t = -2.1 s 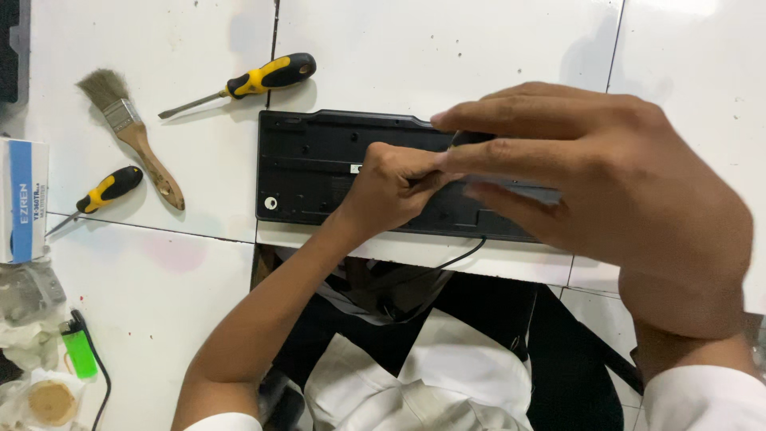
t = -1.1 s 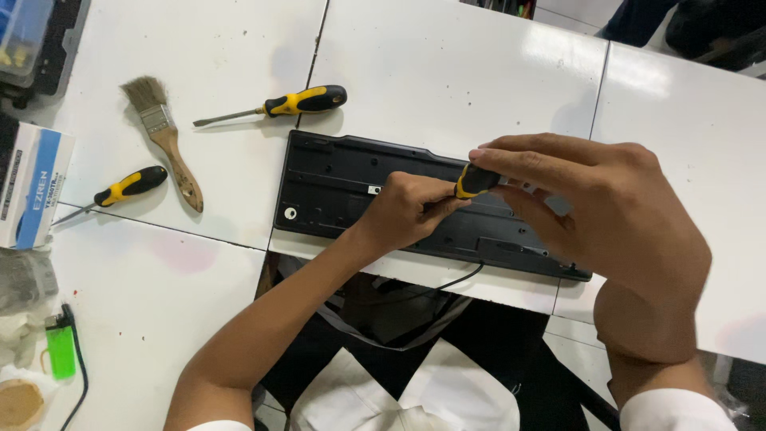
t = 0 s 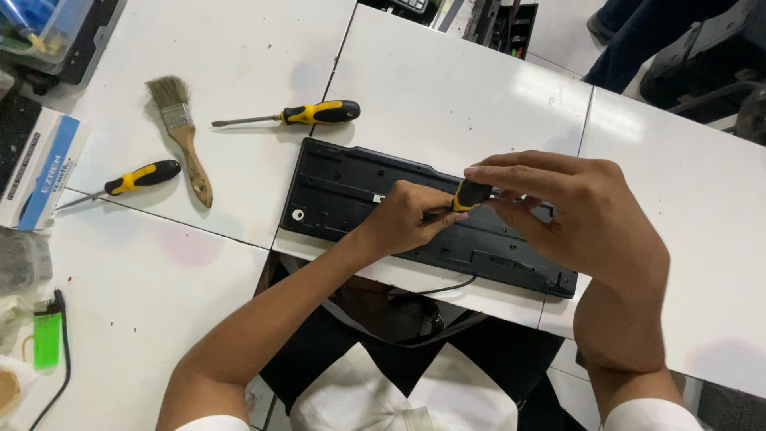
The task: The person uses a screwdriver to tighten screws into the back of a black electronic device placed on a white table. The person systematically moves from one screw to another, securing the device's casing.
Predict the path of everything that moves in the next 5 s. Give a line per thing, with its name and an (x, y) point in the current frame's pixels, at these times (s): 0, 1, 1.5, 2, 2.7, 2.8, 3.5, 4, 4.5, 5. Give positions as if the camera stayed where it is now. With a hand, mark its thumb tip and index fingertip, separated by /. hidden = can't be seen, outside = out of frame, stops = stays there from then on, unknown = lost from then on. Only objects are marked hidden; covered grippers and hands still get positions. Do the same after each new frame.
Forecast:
black and yellow screwdriver: (468, 196) (472, 196) (476, 202) (482, 210) (491, 212) (485, 213) (475, 202) (482, 208) (482, 211) (475, 211)
left hand: (463, 218)/(456, 216) (461, 218)/(457, 216) (465, 221)/(468, 205) (465, 219)/(470, 208) (469, 221)/(467, 212) (466, 223)/(469, 209) (466, 217)/(456, 218) (459, 221)/(466, 214) (467, 227)/(462, 221) (464, 222)/(461, 219)
right hand: (495, 205)/(471, 178) (500, 202)/(478, 175) (490, 216)/(488, 183) (499, 225)/(484, 193) (495, 229)/(485, 192) (508, 227)/(489, 195) (492, 214)/(483, 187) (504, 225)/(498, 204) (486, 223)/(493, 197) (481, 225)/(486, 194)

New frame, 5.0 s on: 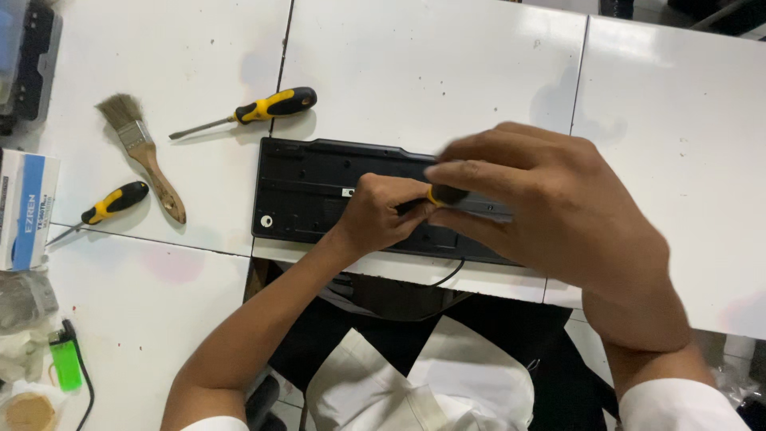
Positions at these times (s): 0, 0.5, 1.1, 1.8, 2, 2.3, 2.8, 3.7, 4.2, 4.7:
black and yellow screwdriver: (440, 195) (439, 188) (442, 195) (460, 180) (446, 205) (436, 193) stops
left hand: (439, 204)/(437, 201) (435, 203)/(445, 193) (445, 205)/(446, 186) (445, 202)/(444, 205) (445, 208)/(438, 208) (434, 197)/(422, 215) (437, 203)/(437, 193) (443, 210)/(433, 205) (435, 206)/(437, 197) (437, 204)/(438, 196)
right hand: (438, 215)/(434, 181) (449, 196)/(435, 172) (434, 198)/(439, 189) (440, 195)/(475, 181) (455, 222)/(436, 194) (428, 219)/(436, 191) (440, 215)/(427, 190) (437, 210)/(435, 206) (436, 215)/(435, 205) (440, 225)/(437, 210)

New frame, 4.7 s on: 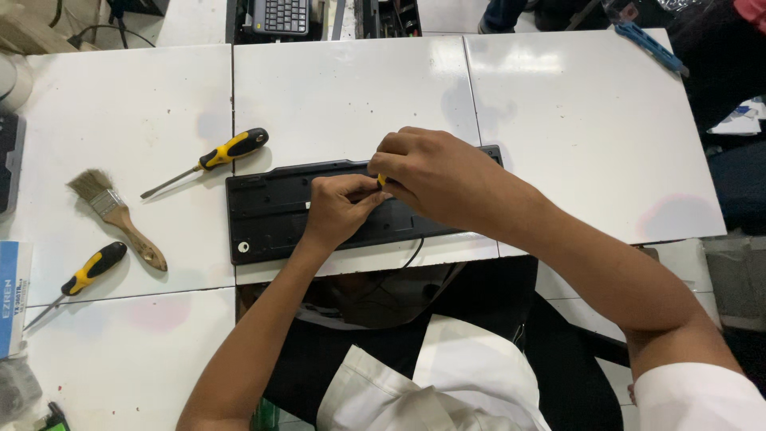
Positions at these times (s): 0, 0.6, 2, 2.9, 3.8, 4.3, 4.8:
left hand: (386, 191)/(384, 185) (389, 193)/(385, 185) (385, 192)/(368, 208) (383, 189)/(381, 185) (388, 192)/(385, 187) (391, 196)/(372, 210) (381, 202)/(377, 183)
right hand: (387, 197)/(382, 185) (394, 192)/(387, 180) (397, 187)/(351, 160) (359, 158)/(366, 160) (379, 183)/(401, 175) (384, 197)/(376, 182) (410, 182)/(390, 157)

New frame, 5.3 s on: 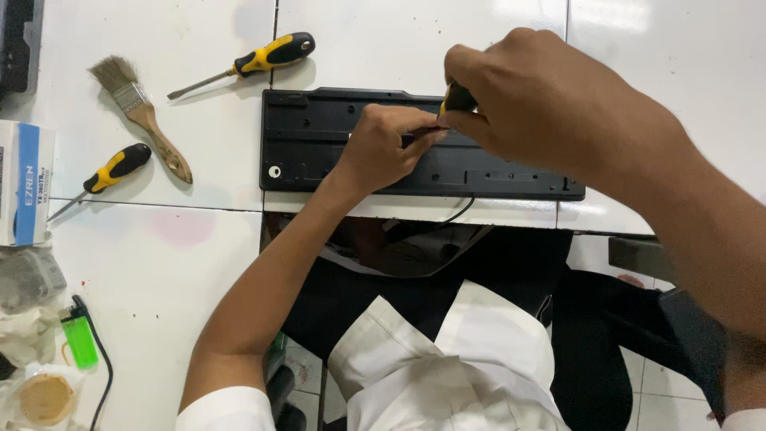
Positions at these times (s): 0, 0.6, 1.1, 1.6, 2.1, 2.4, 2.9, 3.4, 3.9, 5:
black and yellow screwdriver: (454, 102) (464, 94) (468, 88) (467, 85) (469, 84) (468, 114) (461, 113) (463, 108) (460, 106) (447, 114)
right hand: (452, 122)/(467, 89) (451, 96)/(471, 65) (461, 87)/(474, 59) (459, 87)/(470, 59) (452, 91)/(473, 66) (461, 127)/(436, 69) (486, 115)/(445, 99) (464, 128)/(457, 95) (428, 102)/(428, 74) (438, 111)/(430, 74)

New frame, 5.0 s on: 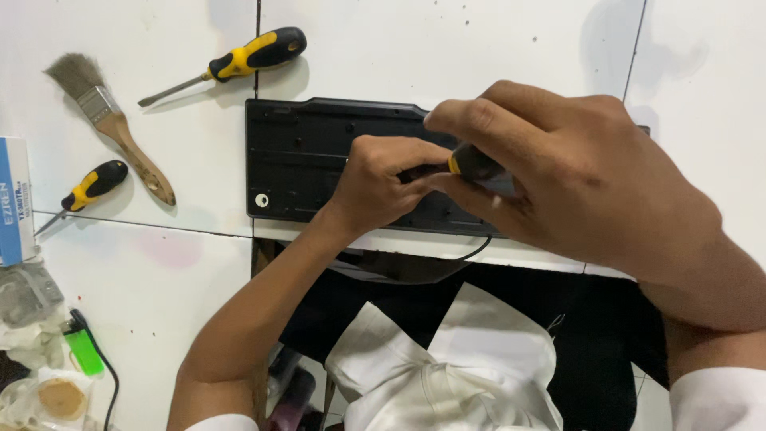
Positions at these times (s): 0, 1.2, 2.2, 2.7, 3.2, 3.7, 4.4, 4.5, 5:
black and yellow screwdriver: (464, 163) (481, 142) (612, 161) (663, 170) (673, 174) (670, 180) (676, 186) (675, 171) (691, 203)
black keyboard: (437, 171) (437, 171) (408, 152) stops
left hand: (456, 176)/(458, 162) (465, 173)/(464, 160) (470, 216)/(471, 146) (611, 204)/(622, 182) (625, 200)/(636, 181) (619, 203)/(633, 188) (618, 205)/(634, 185) (619, 199)/(636, 180) (606, 203)/(617, 202)
right hand: (452, 170)/(444, 128) (470, 151)/(465, 111) (603, 163)/(624, 122) (661, 153)/(682, 152) (668, 153)/(691, 152) (661, 194)/(683, 165) (714, 214)/(687, 182) unknown

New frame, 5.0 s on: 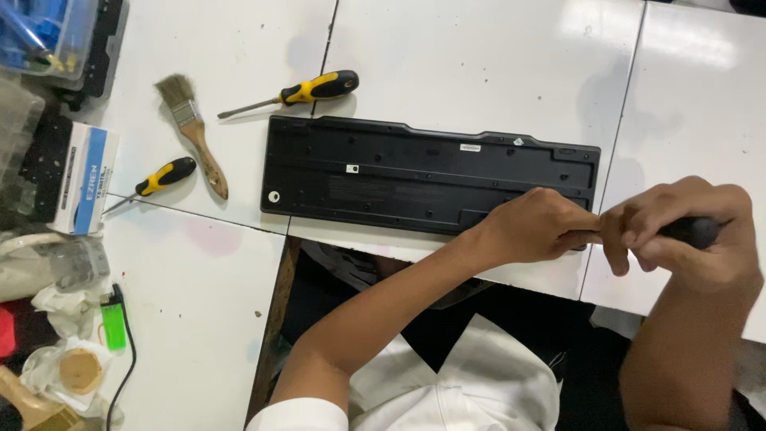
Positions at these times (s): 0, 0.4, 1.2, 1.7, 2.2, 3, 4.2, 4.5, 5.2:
black and yellow screwdriver: (664, 233) (629, 222) (630, 221) (648, 217) (653, 242) (646, 223) (660, 218) stops
left hand: (598, 239)/(607, 238) (602, 237)/(592, 236) (599, 236)/(596, 236) (609, 241)/(616, 228) (610, 252)/(619, 226) (612, 246)/(618, 225) (614, 250)/(615, 229) stops
right hand: (655, 243)/(636, 244) (699, 179)/(688, 221) (623, 249)/(641, 203) (656, 219)/(693, 182) (664, 249)/(665, 203) (668, 238)/(692, 205) (693, 228)/(723, 207) (693, 231)/(719, 208) (681, 227)/(715, 207)

